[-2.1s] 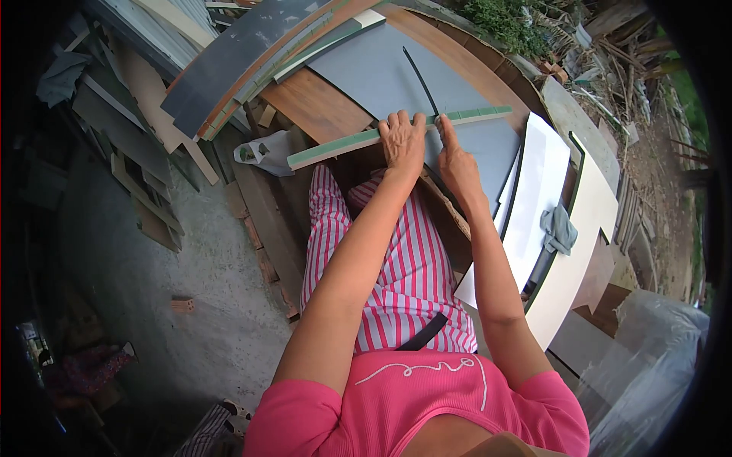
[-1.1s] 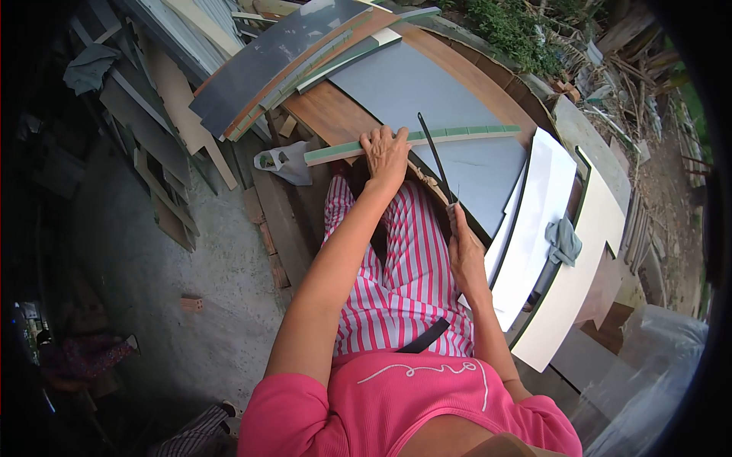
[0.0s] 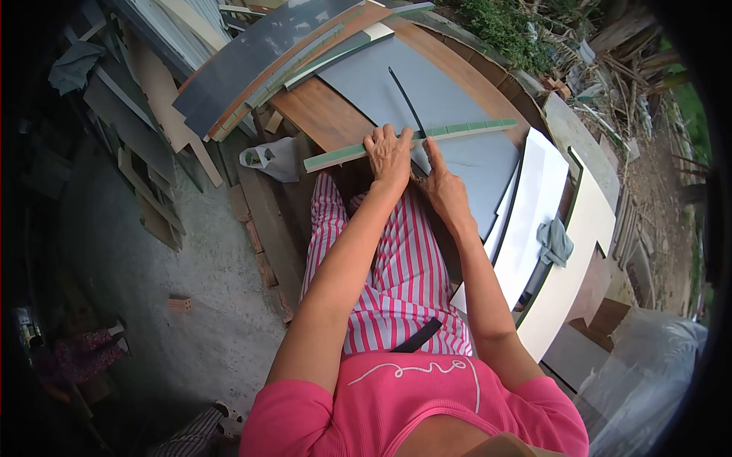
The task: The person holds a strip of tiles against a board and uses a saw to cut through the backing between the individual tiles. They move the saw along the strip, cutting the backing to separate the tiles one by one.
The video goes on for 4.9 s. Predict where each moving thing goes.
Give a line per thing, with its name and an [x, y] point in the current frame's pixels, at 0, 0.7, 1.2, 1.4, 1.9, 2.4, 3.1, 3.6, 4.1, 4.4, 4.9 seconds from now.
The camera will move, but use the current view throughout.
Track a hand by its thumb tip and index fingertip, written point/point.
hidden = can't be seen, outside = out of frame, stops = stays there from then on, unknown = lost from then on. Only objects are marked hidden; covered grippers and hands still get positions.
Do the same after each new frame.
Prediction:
long green-topped tile strip: [411, 138] [409, 137] [420, 135] [421, 135] [432, 148] [426, 135] [420, 124] [419, 125] [420, 118] stops
thin black-bladed hand saw: [421, 128] [435, 182] [432, 185] [425, 162] [423, 138] [421, 133] [412, 116] [418, 122] [434, 164] [410, 111] [420, 129]
left hand: [407, 141]/[406, 137] [387, 147]/[382, 138] [401, 144]/[398, 139] [402, 145]/[399, 137] [409, 148]/[410, 143] [405, 137]/[405, 132] [401, 130]/[404, 125] [403, 129]/[404, 125] [400, 125]/[401, 121] stops
right hand: [434, 180]/[436, 143] [450, 247]/[453, 212] [443, 246]/[447, 211] [440, 221]/[442, 184] [437, 190]/[437, 155] [437, 185]/[436, 150] [431, 166]/[426, 132] [436, 175]/[432, 140] [447, 222]/[450, 183] [426, 155]/[424, 117] [437, 181]/[433, 144]

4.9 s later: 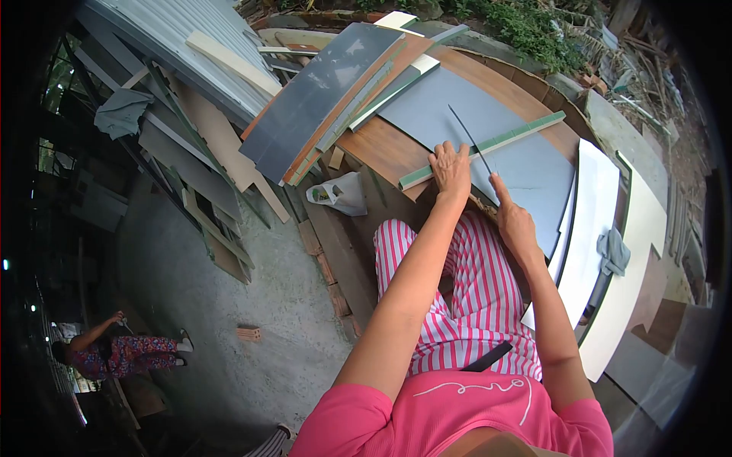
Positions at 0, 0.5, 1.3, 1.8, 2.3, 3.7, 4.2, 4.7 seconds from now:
long green-topped tile strip: [483, 149] [479, 147] [482, 146] [474, 150] [475, 145] [477, 144] [480, 144] [509, 143]
thin black-bladed hand saw: [484, 161] [494, 192] [493, 183] [490, 185] [490, 181] [506, 211] [501, 184] [510, 195]
left hand: [466, 159]/[463, 152] [464, 156]/[460, 151] [466, 157]/[461, 151] [461, 152]/[461, 148] [461, 152]/[459, 147] [464, 153]/[459, 147] [446, 162]/[440, 148] [468, 163]/[463, 152]
right hand: [505, 209]/[498, 174] [512, 244]/[508, 208] [508, 232]/[508, 199] [510, 233]/[505, 201] [506, 232]/[505, 199] [520, 263]/[522, 232] [515, 243]/[519, 211] [520, 248]/[526, 217]

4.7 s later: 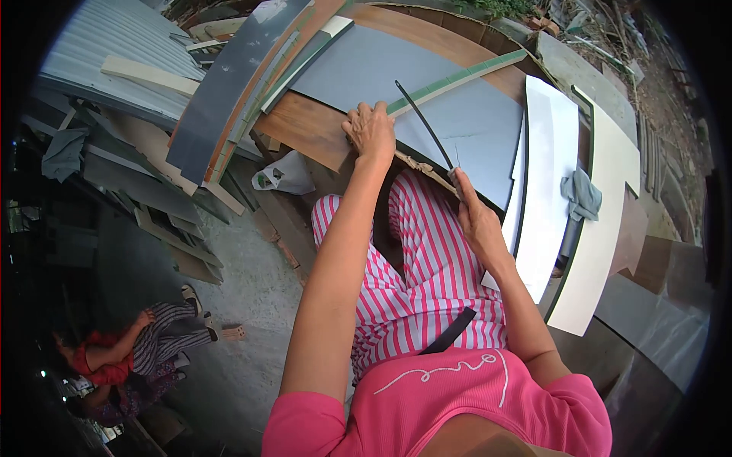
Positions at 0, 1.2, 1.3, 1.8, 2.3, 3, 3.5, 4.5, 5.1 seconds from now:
thin black-bladed hand saw: [440, 146] [440, 148] [423, 122] [443, 153] [416, 116] [415, 115] [400, 95] [432, 145] [415, 123]
right hand: [463, 205]/[463, 169] [463, 201]/[460, 165] [445, 170]/[439, 133] [464, 206]/[461, 168] [440, 162]/[432, 125] [438, 163]/[431, 127] [421, 133]/[412, 98] [457, 199]/[450, 162] [437, 171]/[430, 132]

